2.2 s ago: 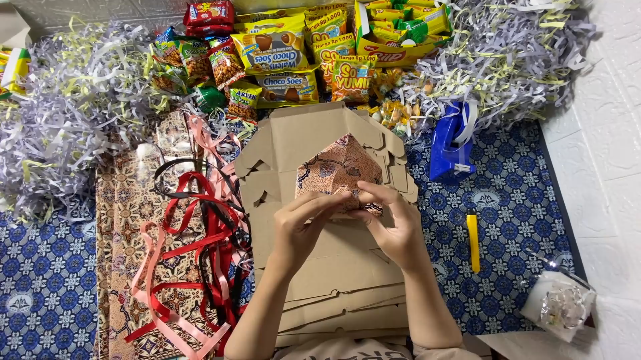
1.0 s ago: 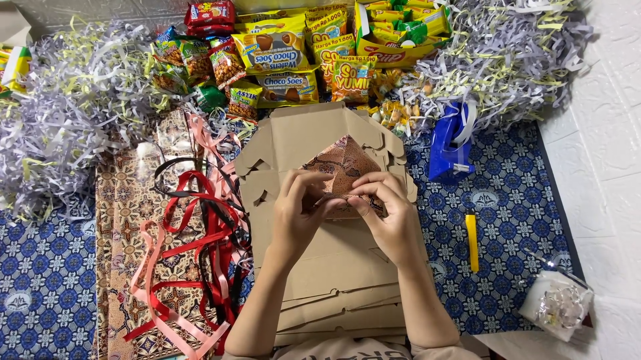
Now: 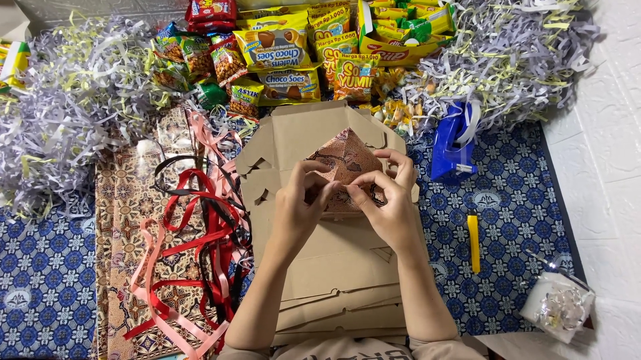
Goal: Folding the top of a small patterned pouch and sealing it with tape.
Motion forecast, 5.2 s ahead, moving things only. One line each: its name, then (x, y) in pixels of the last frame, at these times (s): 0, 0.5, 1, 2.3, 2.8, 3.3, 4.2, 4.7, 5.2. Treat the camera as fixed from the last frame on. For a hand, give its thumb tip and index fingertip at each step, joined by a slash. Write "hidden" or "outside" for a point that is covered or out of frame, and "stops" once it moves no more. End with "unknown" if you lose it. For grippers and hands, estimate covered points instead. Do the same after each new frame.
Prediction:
batik-patterned paper-wrapped package: (346, 174) (344, 173) (342, 179) (342, 180) (343, 183) stops
left hand: (336, 183)/(326, 171) (333, 183)/(311, 146) (333, 179)/(309, 149) (330, 178)/(312, 152) (328, 179)/(310, 161) (330, 179)/(322, 169) (330, 187)/(337, 177) (326, 183)/(336, 171) (324, 186)/(332, 180)
right hand: (347, 189)/(356, 190) (349, 182)/(359, 185) (347, 179)/(358, 184) (339, 216)/(331, 209) (363, 174)/(358, 149) (360, 168)/(356, 166) (352, 170)/(341, 176) (374, 169)/(360, 167) (368, 180)/(354, 173)

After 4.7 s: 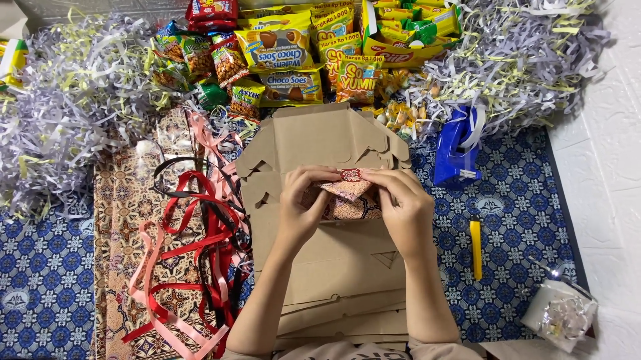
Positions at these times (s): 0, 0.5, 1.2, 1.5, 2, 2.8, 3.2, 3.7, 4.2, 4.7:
left hand: (328, 191)/(338, 180) (326, 193)/(334, 189) (323, 194)/(336, 187) (321, 197)/(335, 184) (321, 191)/(319, 185) (318, 194)/(321, 189) (316, 196)/(321, 195) (311, 203)/(332, 206) (343, 225)/(346, 214) (344, 225)/(352, 227)
right hand: (377, 178)/(362, 176) (371, 189)/(357, 183) (344, 223)/(344, 188) (342, 223)/(344, 194) (341, 221)/(343, 196) (345, 216)/(345, 212) (345, 216)/(339, 208) (349, 215)/(338, 214) (352, 237)/(359, 211) (390, 195)/(376, 174)

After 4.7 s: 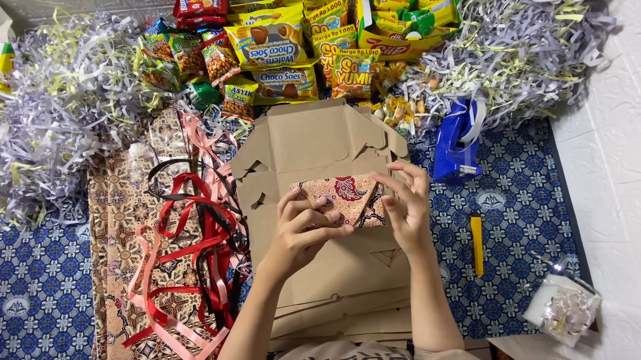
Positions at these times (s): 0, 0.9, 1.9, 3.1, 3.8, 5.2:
small piece of clear tape: hidden hidden hidden hidden (467, 172) (459, 192)
left hand: (340, 229)/(349, 231) (342, 225)/(346, 223) stops
right hand: (387, 198)/(373, 175) (372, 176)/(353, 168) (376, 174)/(355, 166) (478, 161)/(472, 163) (478, 165)/(468, 173) (460, 194)/(457, 194)

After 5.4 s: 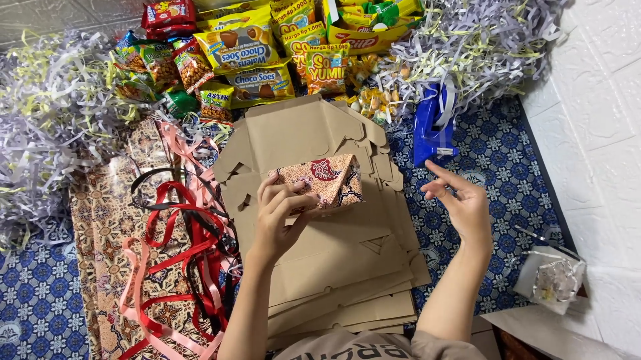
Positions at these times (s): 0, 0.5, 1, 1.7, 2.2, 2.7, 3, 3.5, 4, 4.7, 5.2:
small piece of clear tape: (426, 187) (402, 185) (372, 198) (323, 203) hidden hidden hidden hidden hidden hidden hidden
left hand: (318, 207)/(319, 199) (320, 207)/(322, 205) (320, 207)/(320, 206) (320, 209)/(315, 201) (319, 211)/(312, 203) (320, 209)/(312, 202) (321, 209)/(313, 201) (321, 209)/(313, 202) (321, 209)/(312, 201) (318, 218)/(314, 206) (274, 212)/(269, 182)
right hand: (428, 184)/(426, 165) (409, 186)/(403, 181) (376, 208)/(375, 211) (325, 207)/(329, 203) (325, 208)/(336, 206) (325, 208)/(321, 200) (328, 206)/(322, 197) (345, 203)/(338, 196) (326, 207)/(323, 201) (333, 217)/(334, 202) (375, 196)/(372, 166)

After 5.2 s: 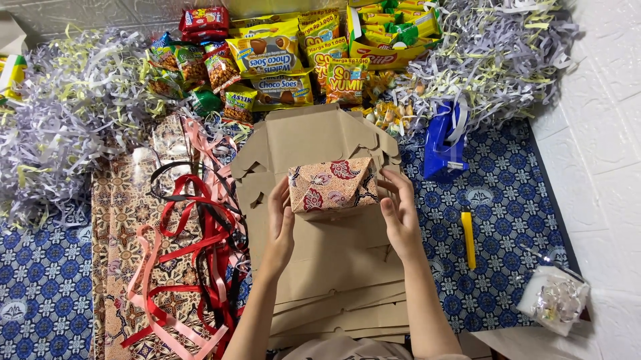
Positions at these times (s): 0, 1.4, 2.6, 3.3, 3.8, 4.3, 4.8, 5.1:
left hand: (288, 207)/(286, 179) (336, 201)/(330, 176) (336, 202)/(329, 176) (340, 201)/(333, 200) (340, 203)/(334, 203) (336, 198)/(330, 193) (329, 196)/(329, 191) (298, 199)/(286, 178)
right hand: (387, 199)/(385, 171) (345, 209)/(348, 193) (350, 200)/(351, 195) (349, 201)/(348, 195) (349, 200)/(345, 194) (346, 201)/(340, 194) (342, 198)/(346, 200) (381, 197)/(376, 185)

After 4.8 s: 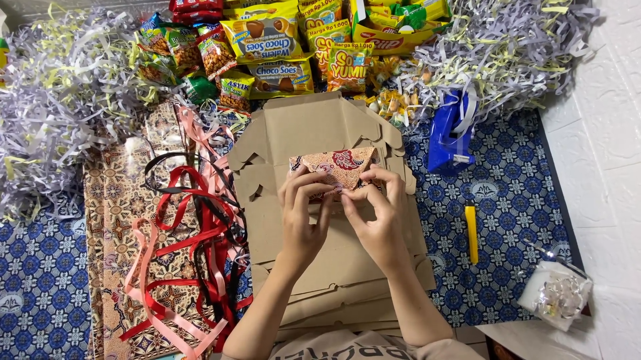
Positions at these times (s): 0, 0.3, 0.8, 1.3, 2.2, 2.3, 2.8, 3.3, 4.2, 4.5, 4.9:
batik-patterned paper-wrapped package: (335, 175) (335, 188) (337, 176) (336, 179) (351, 222) (348, 221) (354, 218) (363, 161) (325, 179) (332, 192) (331, 186)
left hand: (332, 194)/(332, 189) (298, 198)/(286, 176) (339, 194)/(337, 165) (338, 200)/(339, 179) (345, 277)/(352, 264) (344, 294)/(351, 284) (304, 304)/(322, 298) (320, 247)/(321, 226) (313, 215)/(288, 151) (313, 220)/(298, 157) (316, 221)/(280, 157)
right hand: (344, 196)/(349, 199) (386, 196)/(381, 184) (331, 203)/(333, 167) (340, 190)/(334, 178) (406, 212)/(375, 186) (411, 211)/(387, 191) (393, 237)/(413, 179) (345, 203)/(415, 185) (368, 214)/(374, 191) (361, 211)/(367, 209) (345, 218)/(351, 213)

